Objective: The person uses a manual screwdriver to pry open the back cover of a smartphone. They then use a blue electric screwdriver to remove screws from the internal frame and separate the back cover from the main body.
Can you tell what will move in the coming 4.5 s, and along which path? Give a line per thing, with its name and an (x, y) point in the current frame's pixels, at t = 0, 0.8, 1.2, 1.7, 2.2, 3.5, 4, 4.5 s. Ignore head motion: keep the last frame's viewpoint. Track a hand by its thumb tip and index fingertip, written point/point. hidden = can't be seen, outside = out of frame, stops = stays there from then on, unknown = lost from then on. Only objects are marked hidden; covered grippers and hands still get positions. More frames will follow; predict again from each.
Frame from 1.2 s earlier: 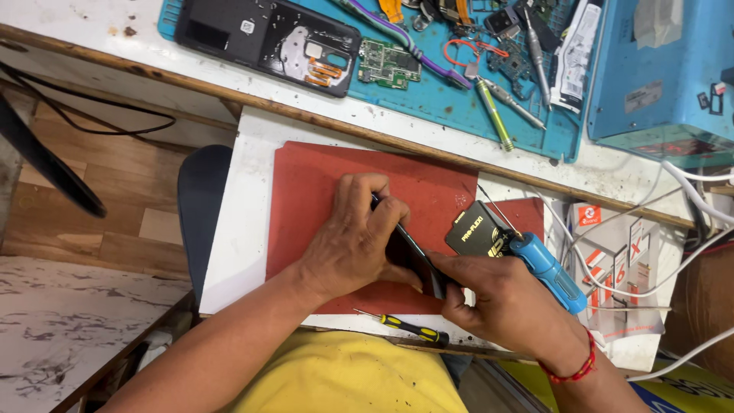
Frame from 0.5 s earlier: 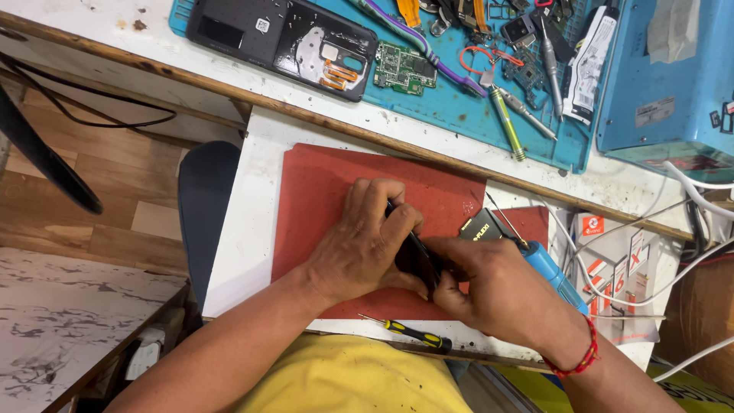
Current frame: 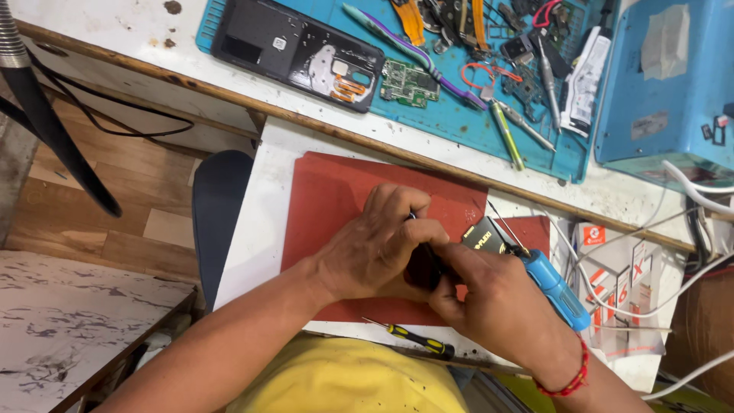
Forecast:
smartphone main body: (422, 262) (432, 279) (436, 281) (441, 270) (439, 252) (470, 271) (466, 271) (377, 211)
black smartphone back cover: (432, 258) (440, 276) (444, 278) (450, 266) (450, 248) (489, 268) (484, 269) (385, 208)
left hand: (443, 293)/(438, 237) (428, 237)/(426, 226) (437, 239)/(431, 226) (455, 262)/(441, 220) (473, 283)/(395, 187) (483, 308)/(479, 200) (481, 305)/(481, 206) (375, 206)/(363, 153)
right hand: (439, 284)/(435, 258) (456, 292)/(444, 259) (452, 280)/(442, 237) (453, 269)/(438, 212) (478, 255)/(472, 214) (514, 301)/(470, 228) (501, 295)/(471, 237) (406, 289)/(409, 211)

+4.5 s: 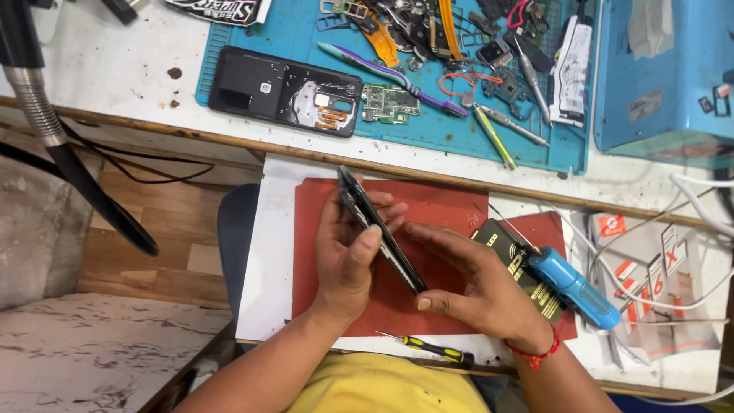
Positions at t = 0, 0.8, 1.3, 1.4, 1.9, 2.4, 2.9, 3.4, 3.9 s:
smartphone main body: (377, 233) (380, 260) (382, 259) (383, 261) (404, 253) (395, 252) (370, 261) (356, 260) (354, 265)
black smartphone back cover: (384, 229) (390, 256) (392, 254) (393, 256) (411, 249) (416, 238) (412, 237) (409, 237) (419, 240)
left hand: (372, 230)/(360, 179) (369, 244)/(368, 205) (370, 247)/(369, 206) (372, 247)/(369, 207) (398, 234)/(380, 204) (388, 230)/(387, 201) (341, 243)/(377, 227) (322, 240)/(359, 226) (313, 242)/(352, 228)
right hand: (416, 304)/(411, 228) (459, 313)/(462, 308) (513, 241)/(523, 244) (568, 183)/(570, 189) (455, 331)/(453, 279) (451, 306)/(442, 278) (440, 306)/(450, 274) (439, 304)/(451, 269) (448, 299)/(452, 267)

